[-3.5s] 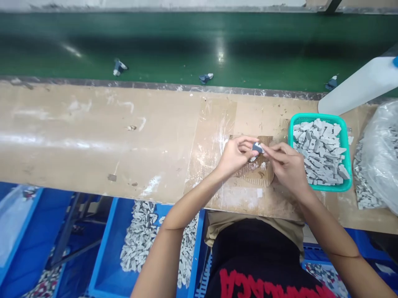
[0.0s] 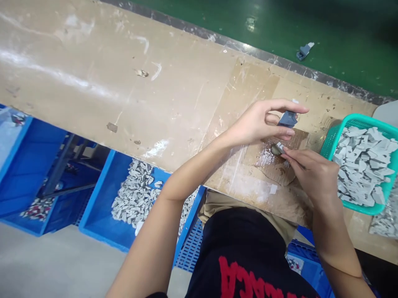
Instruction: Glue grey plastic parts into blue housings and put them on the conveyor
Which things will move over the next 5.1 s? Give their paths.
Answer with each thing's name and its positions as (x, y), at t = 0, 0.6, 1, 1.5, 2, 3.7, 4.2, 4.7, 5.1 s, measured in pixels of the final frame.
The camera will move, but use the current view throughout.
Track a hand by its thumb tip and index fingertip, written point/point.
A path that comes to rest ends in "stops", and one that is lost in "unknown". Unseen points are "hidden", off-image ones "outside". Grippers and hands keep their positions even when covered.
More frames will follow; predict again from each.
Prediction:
blue housing with grey tip: (288, 119) (286, 94) (287, 112) (294, 152) (288, 151) outside stops
blue housing with grey tip: (304, 51) (304, 51) (304, 51) (304, 51) (304, 51) (256, 50) (315, 133) (300, 120) (290, 110)
small grey plastic part: (280, 147) (277, 149) (294, 144) (314, 147) (302, 145) hidden hidden hidden hidden
small grey plastic part: hidden hidden hidden hidden hidden (380, 154) (333, 149) (290, 147) (281, 148)
left hand: (294, 133)/(307, 114) (285, 102)/(298, 96) (290, 120)/(291, 114) (304, 159)/(305, 151) (298, 154)/(307, 148) (260, 48)/(262, 51) (305, 129)/(303, 134) unknown
right hand: (285, 157)/(278, 152) (283, 157)/(276, 152) (297, 155)/(297, 144) (318, 155)/(327, 146) (309, 160)/(309, 148) (383, 152)/(374, 152) (338, 158)/(322, 151) (293, 155)/(289, 145) (286, 155)/(280, 146)

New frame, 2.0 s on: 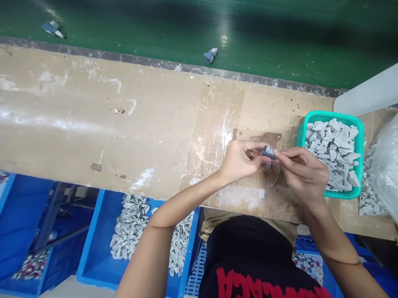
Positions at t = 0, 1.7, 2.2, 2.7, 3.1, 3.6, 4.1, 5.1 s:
blue housing with grey tip: (268, 153) (134, 41) stops
blue housing with grey tip: (210, 55) (224, 67) (274, 140) (261, 130) (251, 123) (253, 125) (261, 142) (269, 153)
small grey plastic part: hidden (339, 144) (295, 150) (263, 153) (257, 154) (255, 155) (278, 148) (271, 150)
left hand: (269, 158)/(276, 152) (219, 70)/(222, 71) (269, 135)/(272, 139) unknown
right hand: (280, 162)/(273, 154) (340, 142)/(335, 143) (299, 158)/(289, 152) (268, 159)/(262, 150) (263, 160)/(256, 153) (261, 162)/(255, 154) (282, 156)/(284, 144) (283, 160)/(272, 153)

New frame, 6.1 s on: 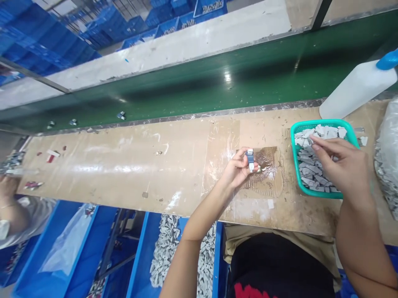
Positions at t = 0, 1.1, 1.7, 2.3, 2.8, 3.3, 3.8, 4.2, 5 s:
blue housing with grey tip: (251, 160) (175, 114) stops
blue housing with grey tip: hidden hidden (316, 82) (316, 82) (316, 82) (316, 82) (316, 82) (267, 90) (239, 135)
small grey plastic part: hidden (304, 153) (271, 158) (255, 166) (254, 167) (253, 167) (254, 164) (257, 162) (257, 166)
left hand: (252, 165)/(249, 152) (244, 118)/(242, 112) (271, 158)/(270, 155) (241, 140)/(244, 141) (227, 134)/(230, 136) (228, 133)/(230, 136) (234, 124)/(233, 118) (269, 92)/(264, 81) (238, 135)/(237, 132)
right hand: (314, 146)/(309, 136) (303, 155)/(301, 147) (273, 165)/(268, 158) (263, 171)/(258, 168) (261, 173)/(253, 170) (261, 172)/(253, 169) (264, 171)/(254, 167) (266, 169)/(253, 165) (267, 171)/(255, 167)

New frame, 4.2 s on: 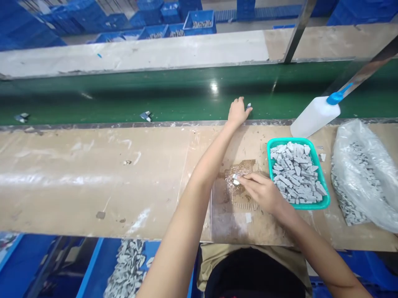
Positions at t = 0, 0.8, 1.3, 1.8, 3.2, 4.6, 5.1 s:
blue housing with grey tip: (248, 107) (221, 148) (240, 168) (250, 179) (235, 171) (249, 177) (248, 190)
small grey plastic part: (236, 177) (237, 180) (244, 177) (243, 180) (232, 165) (252, 182) (247, 197)
left hand: (249, 110)/(245, 100) (218, 149)/(218, 146) (237, 180)/(233, 170) (246, 192)/(242, 179) (234, 174)/(236, 160) (236, 181)/(246, 180) (243, 195)/(249, 190)
right hand: (245, 184)/(233, 180) (246, 185)/(235, 181) (253, 183)/(245, 177) (254, 184)/(242, 180) (262, 176)/(255, 165) (250, 186)/(247, 181) (243, 199)/(245, 180)

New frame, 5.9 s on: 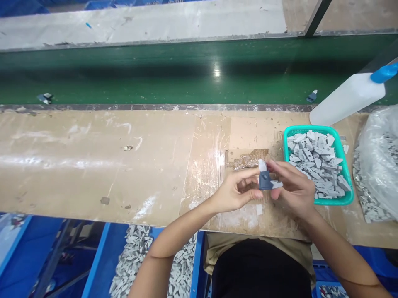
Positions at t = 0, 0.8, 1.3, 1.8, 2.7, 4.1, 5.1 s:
blue housing with grey tip: (265, 179) (265, 181) (262, 180) (261, 174) (220, 103) (173, 88) (173, 88)
blue housing with grey tip: (312, 96) (312, 96) (312, 96) (312, 96) (312, 96) (266, 151) (228, 155)
small grey plastic part: (276, 185) (277, 185) (273, 184) (270, 173) hidden hidden hidden
small grey plastic part: hidden hidden hidden hidden hidden (320, 148) (256, 163)
left hand: (269, 198)/(273, 176) (271, 199)/(267, 193) (273, 204)/(267, 181) (266, 190)/(266, 171) (223, 106)/(220, 109) (251, 156)/(243, 131) (236, 158)/(237, 141)
right hand: (265, 192)/(270, 165) (265, 192)/(271, 171) (268, 188)/(266, 170) (269, 181)/(271, 170) (297, 160)/(287, 152) (322, 148)/(315, 143) (258, 168)/(253, 159)

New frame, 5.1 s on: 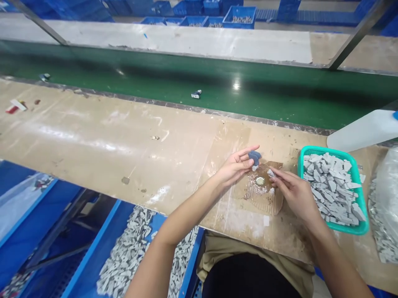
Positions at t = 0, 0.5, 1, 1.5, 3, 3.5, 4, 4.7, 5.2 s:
blue housing with grey tip: (254, 158) (251, 153) (250, 152) (250, 152) (268, 176) (267, 177) (267, 176) (250, 159) (264, 125)
small grey plastic part: (271, 173) (262, 177) (258, 179) (260, 176) (276, 175) (270, 175) (268, 174) (242, 151) hidden
left hand: (256, 163)/(257, 150) (251, 159)/(253, 148) (252, 157)/(256, 148) (252, 155)/(256, 148) (271, 186)/(268, 175) (272, 185)/(267, 177) (271, 186)/(266, 177) (242, 161)/(242, 152) (265, 129)/(258, 118)
right hand: (273, 177)/(268, 169) (266, 183)/(261, 174) (264, 184)/(258, 181) (266, 183)/(260, 178) (283, 180)/(280, 171) (279, 182)/(271, 175) (278, 184)/(265, 178) (327, 171)/(315, 164) (315, 174)/(305, 168)

